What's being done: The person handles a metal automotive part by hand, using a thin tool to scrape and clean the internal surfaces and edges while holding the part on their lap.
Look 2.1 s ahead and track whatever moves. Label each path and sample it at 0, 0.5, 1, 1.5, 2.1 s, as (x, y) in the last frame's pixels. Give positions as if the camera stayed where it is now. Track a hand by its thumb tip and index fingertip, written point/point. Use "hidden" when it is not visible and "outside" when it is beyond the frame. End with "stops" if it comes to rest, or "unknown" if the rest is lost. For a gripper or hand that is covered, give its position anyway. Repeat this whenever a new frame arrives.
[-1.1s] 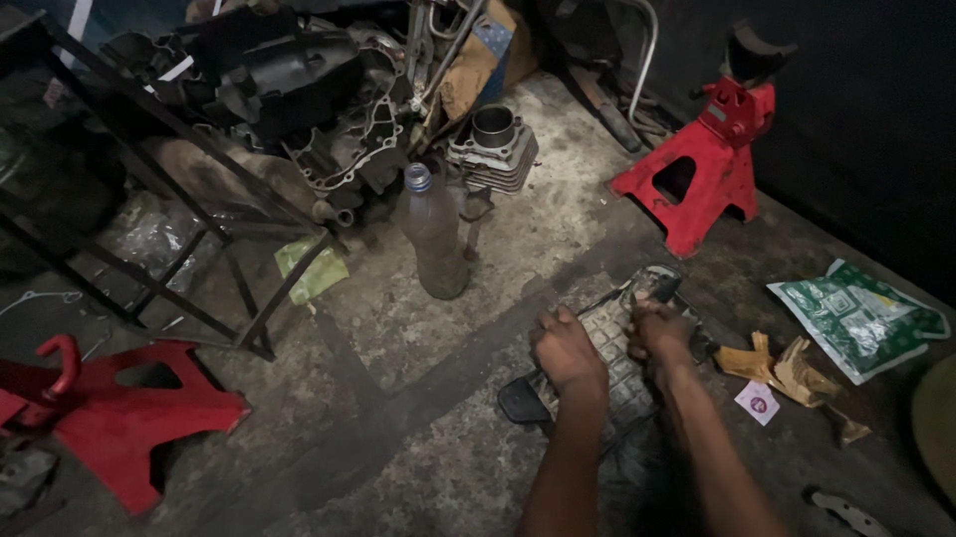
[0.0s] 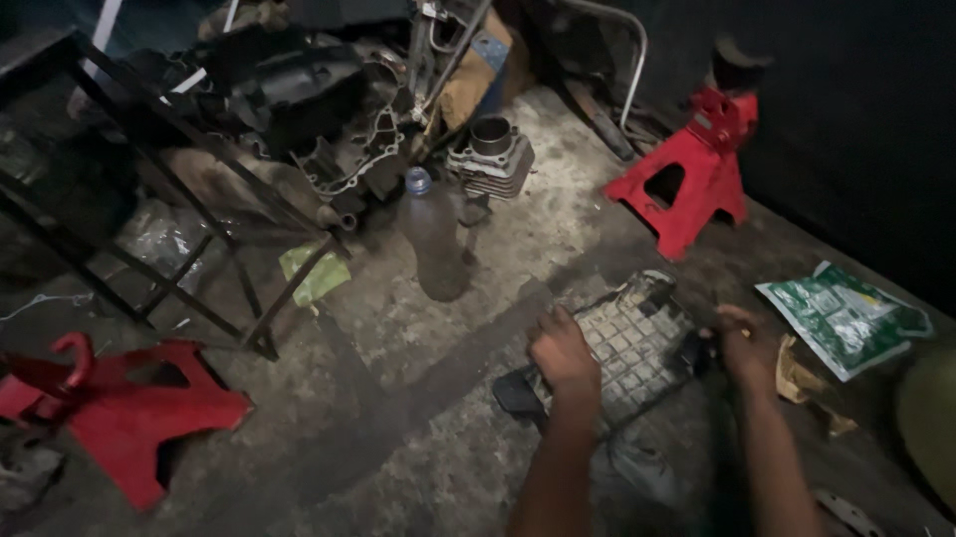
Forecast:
ribbed metal engine cover: (627, 351) (614, 365) (594, 358) (603, 353) (607, 351)
right hand: (715, 316)/(711, 313) (716, 348)/(721, 343) (641, 327)/(624, 297) (646, 324)/(631, 299) (650, 335)/(636, 302)

